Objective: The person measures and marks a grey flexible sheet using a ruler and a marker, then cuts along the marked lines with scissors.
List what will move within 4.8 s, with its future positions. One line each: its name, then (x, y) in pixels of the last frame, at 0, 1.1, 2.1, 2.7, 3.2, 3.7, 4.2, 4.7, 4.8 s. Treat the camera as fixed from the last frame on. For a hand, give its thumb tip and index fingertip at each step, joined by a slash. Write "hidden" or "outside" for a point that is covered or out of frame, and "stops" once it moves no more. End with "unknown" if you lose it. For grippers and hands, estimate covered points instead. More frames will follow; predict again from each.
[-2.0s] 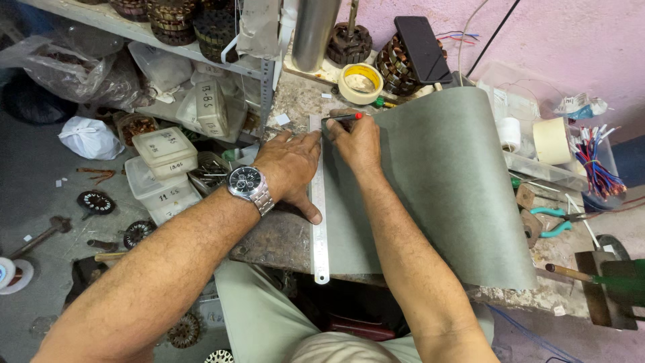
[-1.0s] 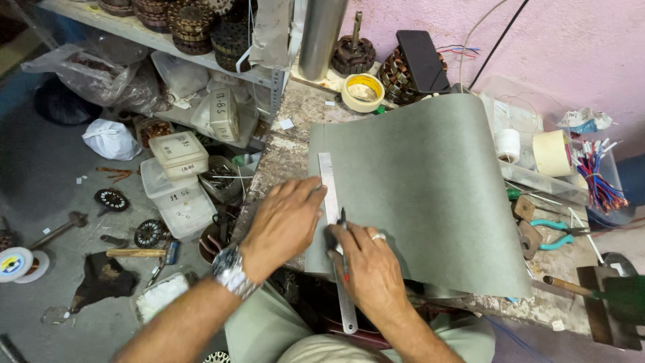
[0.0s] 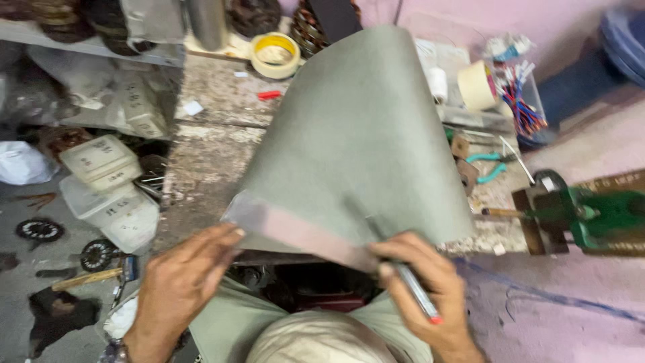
grey flexible sheet: (358, 146) (452, 145) (437, 197) (428, 198) (438, 192) (421, 192) (405, 207) stops
steel ruler: (338, 249) (560, 293) (577, 359) (375, 239) (387, 241) (348, 309) (338, 275) (353, 243) (354, 242)
black marker with red end: (408, 280) (610, 312) (605, 293) (390, 232) (412, 234) (365, 283) (351, 261) (365, 234) (366, 233)
left hand: (234, 257)/(238, 236) (204, 208)/(205, 166) (265, 216)/(244, 170) (273, 192)/(257, 180) (294, 164)/(287, 142) (272, 160)/(264, 151) (249, 169)/(233, 133) (259, 168)/(258, 143) (260, 168)/(258, 143)
right hand: (382, 268)/(376, 249) (581, 272)/(606, 266) (586, 319)/(596, 263) (389, 249)/(366, 215) (410, 256)/(385, 210) (359, 278)/(350, 263) (341, 287)/(331, 259) (345, 256)/(346, 223) (348, 257)/(348, 226)

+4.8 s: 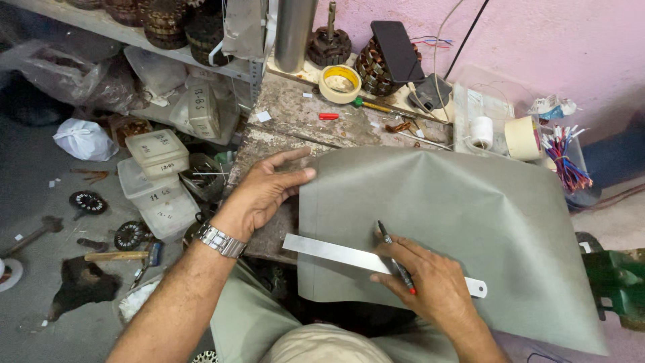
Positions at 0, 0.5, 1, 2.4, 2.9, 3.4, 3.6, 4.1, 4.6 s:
grey flexible sheet: (443, 237) (447, 226) (434, 239) (392, 240) (393, 234) stops
steel ruler: (383, 264) (417, 252) (434, 184) (350, 163) (352, 159) (351, 158) (350, 155) stops
black marker with red end: (397, 258) (445, 249) (455, 182) (373, 164) (372, 159) (371, 168) (371, 165) stops
left hand: (311, 175)/(310, 152) (301, 184)/(299, 137) (296, 169)/(301, 135) (289, 182)/(289, 161) (302, 180)/(296, 148) (302, 179)/(289, 146) stops
right hand: (375, 277)/(380, 248) (409, 276)/(409, 234) (430, 202)/(429, 174) (354, 176)/(356, 159) (362, 175)/(357, 156) (362, 176)/(354, 157) (360, 173)/(355, 154) stops

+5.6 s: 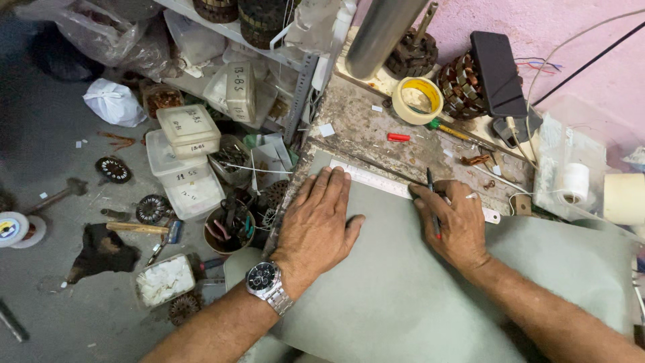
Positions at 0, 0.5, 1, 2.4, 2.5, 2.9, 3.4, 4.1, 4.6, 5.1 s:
grey flexible sheet: (441, 287) (441, 287) (441, 287) (441, 287) (441, 287) (441, 287) (441, 287) (449, 286) (465, 260) (458, 260)
steel ruler: (411, 191) (414, 191) (415, 189) (416, 191) (416, 191) (416, 190) (416, 190) (425, 221) (418, 291) (399, 299)
black marker with red end: (433, 203) (436, 201) (382, 166) (387, 162) (387, 162) (388, 162) (394, 159) (427, 219) (408, 304) (385, 307)
left hand: (361, 219)/(343, 174) (362, 219)/(344, 175) (363, 218)/(344, 174) (365, 218)/(345, 175) (364, 219)/(343, 175) (365, 218)/(345, 176) (364, 218)/(345, 175) (346, 194)/(352, 172) (362, 162)/(370, 151) (323, 318)/(319, 287)
right hand: (418, 205)/(415, 188) (418, 205)/(417, 184) (360, 170)/(356, 145) (364, 169)/(363, 161) (363, 169)/(362, 161) (362, 169)/(362, 161) (368, 165)/(367, 157) (404, 221)/(403, 206) (392, 302)/(379, 282) (385, 307)/(359, 282)

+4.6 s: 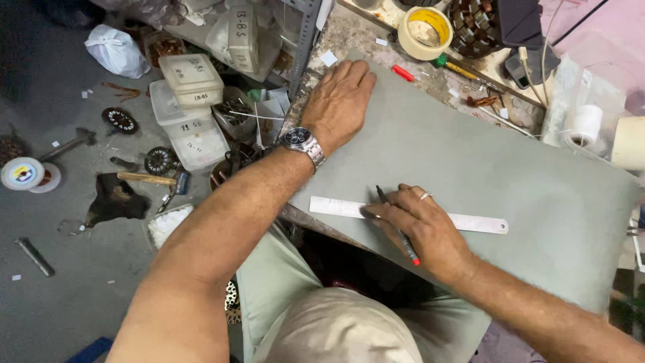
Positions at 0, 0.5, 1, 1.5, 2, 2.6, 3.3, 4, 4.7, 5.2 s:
grey flexible sheet: (459, 192) (450, 186) (450, 186) (450, 186) (450, 186) (450, 186) (450, 186) (450, 186) (449, 193) (473, 174)
steel ruler: (408, 216) (389, 222) (383, 237) (384, 236) (381, 234) (377, 231) (376, 231) (377, 230) (380, 239) (415, 235)
black marker with red end: (398, 227) (376, 231) (377, 246) (379, 245) (379, 242) (360, 196) (362, 194) (362, 194) (402, 263) (446, 253)
left hand: (361, 91)/(369, 80) (315, 237)/(312, 207) (313, 229)/(314, 205) (312, 229)/(312, 207) (307, 227)/(310, 205) (303, 225)/(307, 200) (302, 223)/(307, 200) (303, 222)/(308, 201) (314, 210)/(309, 194) (328, 190)/(338, 158)
right hand: (382, 226)/(371, 207) (376, 231)/(351, 208) (361, 241)/(348, 224) (362, 241)/(350, 225) (355, 236)/(347, 220) (332, 200)/(330, 185) (333, 198)/(332, 192) (334, 197)/(333, 191) (385, 258)/(381, 234) (423, 248)/(422, 231)

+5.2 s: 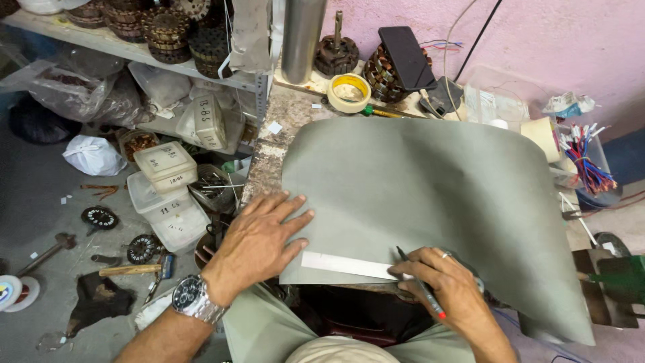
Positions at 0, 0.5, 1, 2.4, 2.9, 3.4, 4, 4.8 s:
steel ruler: (391, 271) (396, 232) (342, 205) (312, 203) stops
black marker with red end: (421, 283) (430, 264) (341, 212) (341, 326) (345, 324) (341, 323) (347, 302) (342, 315)
left hand: (304, 243)/(309, 213) (308, 249)/(325, 162) (314, 238)/(326, 161) (304, 242)/(307, 153) stops
right hand: (401, 283)/(396, 266) (403, 261)/(410, 243) (341, 216)/(335, 195) (319, 311)/(319, 306) (321, 313)/(322, 305) (320, 310)/(321, 304) (319, 290)/(333, 280) (318, 295)/(328, 299)

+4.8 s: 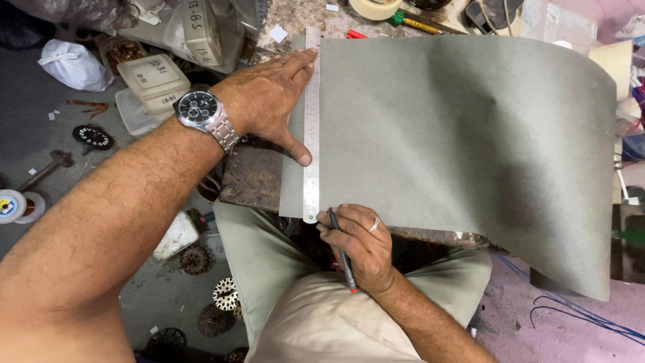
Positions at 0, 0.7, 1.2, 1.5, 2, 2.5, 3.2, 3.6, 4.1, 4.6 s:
steel ruler: (311, 126) (312, 125) (311, 130) (313, 131) (312, 130) (314, 130) (311, 140) (311, 127) stops

